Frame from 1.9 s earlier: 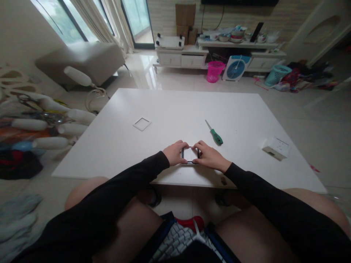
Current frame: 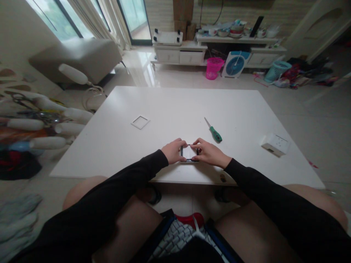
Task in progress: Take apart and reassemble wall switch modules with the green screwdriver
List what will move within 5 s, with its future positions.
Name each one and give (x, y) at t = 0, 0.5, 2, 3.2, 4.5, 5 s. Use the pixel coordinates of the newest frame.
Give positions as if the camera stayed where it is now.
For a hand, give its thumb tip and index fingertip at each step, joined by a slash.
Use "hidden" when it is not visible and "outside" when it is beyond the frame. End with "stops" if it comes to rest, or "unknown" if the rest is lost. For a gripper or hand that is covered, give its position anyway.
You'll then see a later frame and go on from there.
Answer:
white square switch cover frame: (140, 122) (140, 122) (187, 135) (191, 138) (190, 153) (190, 152)
left hand: (186, 161)/(186, 149) (186, 161)/(187, 149) (179, 138)/(178, 135) (187, 143)/(187, 138) (183, 164)/(187, 147) (182, 163)/(185, 147)
right hand: (192, 159)/(194, 155) (192, 159)/(193, 151) (197, 144)/(196, 133) (200, 143)/(199, 139) (192, 164)/(184, 146) (194, 162)/(188, 146)

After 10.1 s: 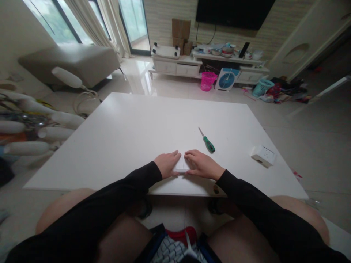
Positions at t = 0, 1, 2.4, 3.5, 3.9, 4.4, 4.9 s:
white wall switch module: (182, 164) (182, 164) (181, 163) (282, 169) (265, 175) (267, 166) (261, 160)
white square switch cover frame: (182, 164) (182, 164) (181, 163) (284, 167) (267, 172) (268, 165) (263, 158)
left hand: (179, 175)/(179, 160) (178, 176)/(181, 159) (176, 174)/(181, 157) (182, 172)/(191, 164) (180, 173)/(188, 168) (180, 173)/(186, 170) (180, 172)/(184, 171)
right hand: (186, 174)/(183, 159) (187, 174)/(185, 160) (184, 176)/(181, 156) (288, 181)/(286, 164) (275, 185)/(269, 168) (272, 176)/(265, 160) (268, 171)/(260, 152)

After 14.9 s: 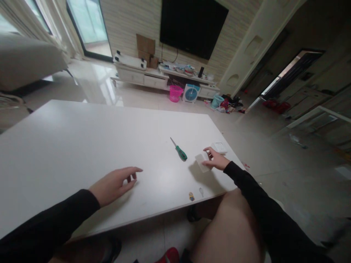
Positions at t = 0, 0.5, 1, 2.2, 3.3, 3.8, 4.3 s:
white wall switch module: (204, 161) (166, 189) (159, 183) (158, 186) (162, 181) stops
white square switch cover frame: (206, 159) (167, 184) (159, 182) (158, 185) (141, 160) (136, 163) (136, 169)
left hand: (136, 179)/(141, 173) (165, 206)/(165, 176) (155, 195)/(153, 171) (152, 197)/(156, 175) (145, 168)/(143, 161) (134, 166)/(135, 162) (140, 172)/(138, 162)
right hand: (202, 164)/(203, 152) (162, 193)/(166, 169) (165, 198)/(165, 171) (168, 196)/(162, 176) (170, 190)/(164, 167) stops

